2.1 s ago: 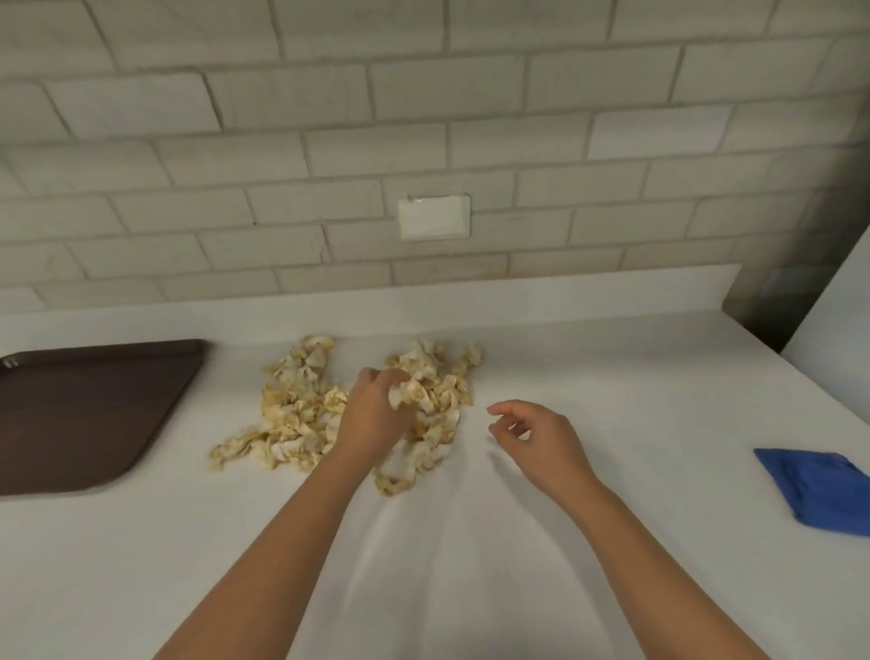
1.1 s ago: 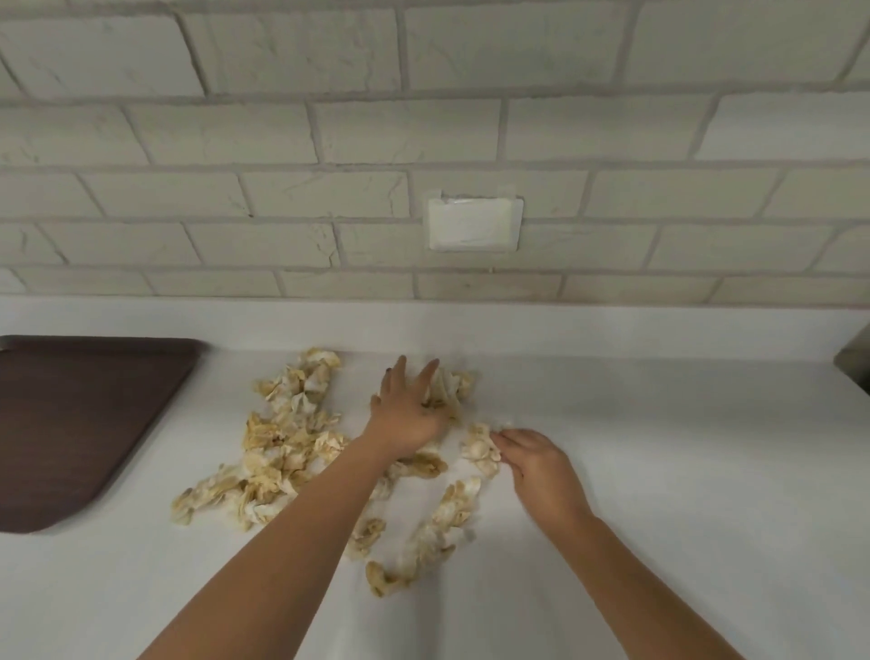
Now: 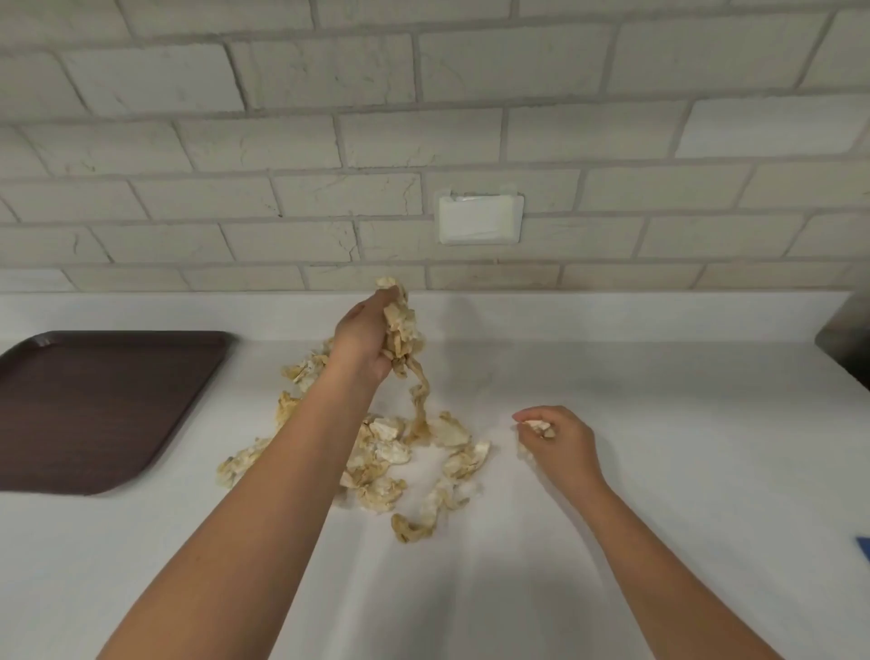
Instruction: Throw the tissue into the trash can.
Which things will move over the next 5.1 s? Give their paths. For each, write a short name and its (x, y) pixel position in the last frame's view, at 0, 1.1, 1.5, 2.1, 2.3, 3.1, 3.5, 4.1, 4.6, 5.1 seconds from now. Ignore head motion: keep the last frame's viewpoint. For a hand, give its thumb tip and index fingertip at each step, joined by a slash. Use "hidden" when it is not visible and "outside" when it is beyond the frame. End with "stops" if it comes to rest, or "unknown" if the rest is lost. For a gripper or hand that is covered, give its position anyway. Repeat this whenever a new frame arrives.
crumpled stained tissue wad: (400, 333) (533, 567) outside outside outside outside outside hidden hidden hidden
crumpled stained tissue wad: (538, 430) outside outside outside outside outside outside hidden hidden hidden
crumpled stained tissue wad: (451, 463) (451, 463) (451, 463) (451, 463) (451, 463) (451, 463) (451, 463) (451, 463) (451, 463) (430, 457)
left hand: (399, 291)/(403, 297) (566, 599)/(541, 582) outside outside outside outside outside outside outside (378, 514)/(371, 436)
right hand: (521, 430)/(514, 421) (672, 637)/(682, 613) outside outside outside outside outside outside outside (385, 529)/(414, 428)

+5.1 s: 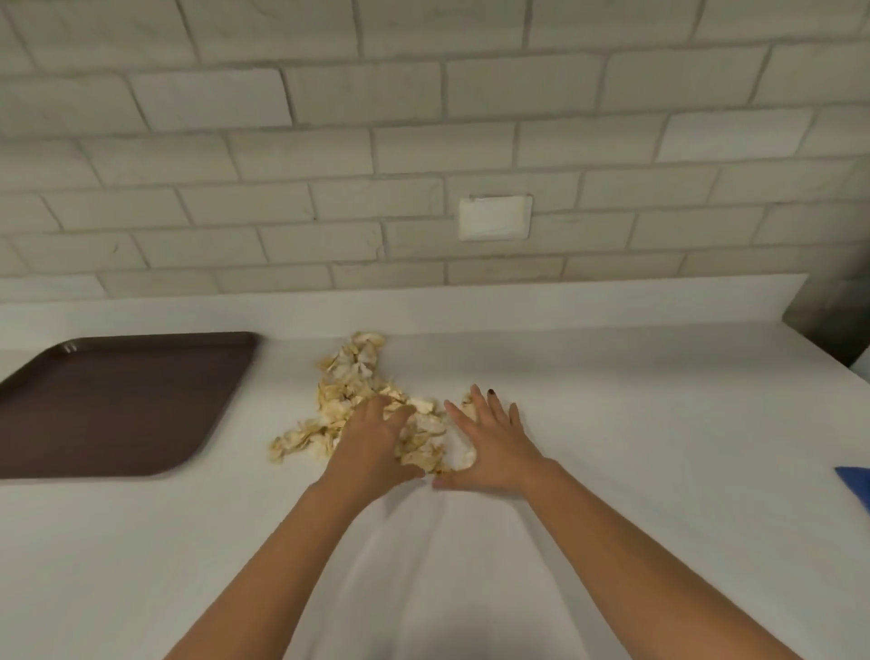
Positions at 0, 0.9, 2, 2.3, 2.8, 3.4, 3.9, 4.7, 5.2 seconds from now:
crumpled stained tissue wad: (412, 429) (432, 449) (348, 516) (358, 515) (296, 535) (308, 532) (292, 540) (462, 556) (696, 628)
crumpled stained tissue wad: (462, 425) (510, 460) (444, 475) (455, 506) (484, 424) (469, 487) (467, 516) (610, 565) outside
left hand: (426, 468)/(414, 403) (462, 502)/(460, 469) (390, 516)/(374, 460) (402, 539)/(396, 504) (325, 536)/(305, 488) (370, 544)/(320, 493) (333, 535)/(318, 520) (460, 583)/(465, 550) (717, 629)/(727, 603)
right hand: (433, 482)/(447, 399) (500, 482)/(499, 468) (440, 483)/(430, 455) (463, 507)/(434, 482) (490, 428)/(479, 420) (459, 493)/(456, 500) (466, 520)/(457, 512) (620, 586)/(603, 570) (812, 656)/(809, 642)

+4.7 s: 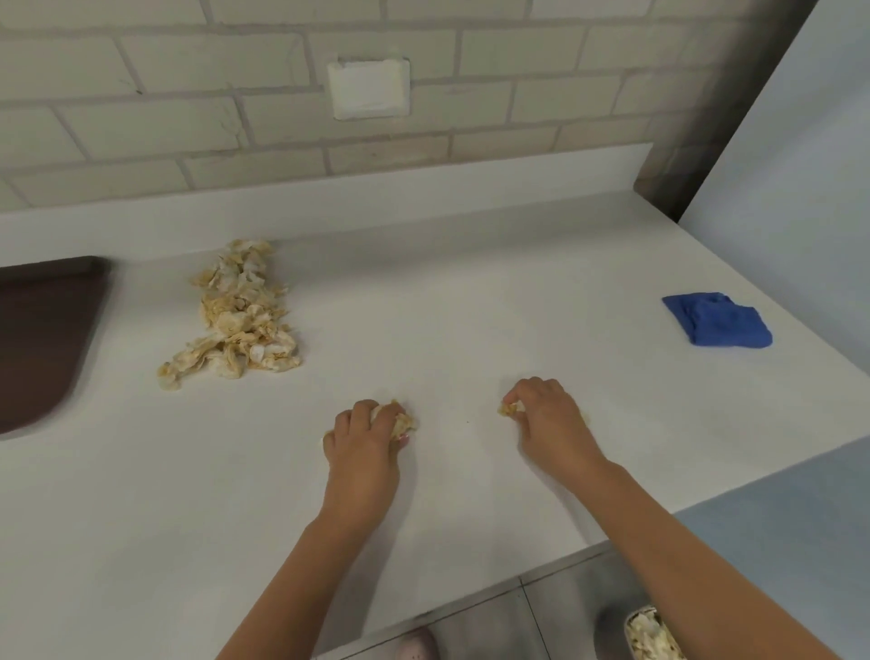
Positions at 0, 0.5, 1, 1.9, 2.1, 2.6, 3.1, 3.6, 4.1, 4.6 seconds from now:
crumpled stained tissue wad: (391, 425) (572, 418) (837, 611) outside outside outside hidden hidden hidden hidden
crumpled stained tissue wad: (514, 407) (669, 442) outside outside outside outside hidden hidden hidden hidden
crumpled stained tissue wad: (241, 340) (241, 340) (241, 340) (241, 340) (241, 340) (241, 340) (241, 340) (241, 340) (251, 347) (273, 332)
left hand: (393, 447)/(394, 420) (590, 416)/(596, 398) (843, 605)/(841, 580) outside outside outside (750, 604)/(747, 594) (506, 505)/(524, 488) (255, 384)/(197, 318) (256, 353)/(245, 328)
right hand: (522, 416)/(508, 408) (648, 420)/(646, 411) (854, 634)/(842, 622) outside outside/(693, 655) outside/(698, 649) (798, 603)/(779, 597) (582, 479)/(581, 472) (264, 370)/(231, 311) (303, 337)/(269, 331)

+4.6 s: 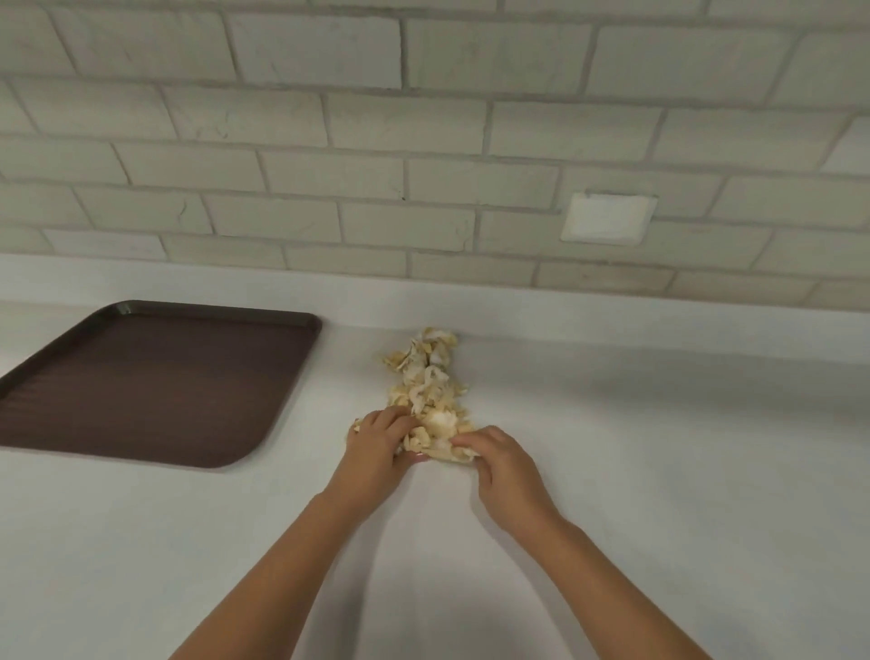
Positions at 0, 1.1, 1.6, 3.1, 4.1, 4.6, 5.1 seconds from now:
crumpled stained tissue wad: (424, 357) (424, 357) (428, 361) (404, 381) (513, 561) outside outside
crumpled stained tissue wad: (438, 429) (432, 417) (500, 394) (479, 411) (645, 547) outside outside
left hand: (426, 455)/(420, 423) (397, 432)/(392, 417) (449, 379)/(445, 331) (417, 392)/(401, 378) (546, 581)/(516, 610) outside outside
right hand: (481, 457)/(449, 439) (428, 434)/(439, 434) (488, 395)/(488, 363) (457, 416)/(471, 419) (610, 516)/(605, 502) outside outside

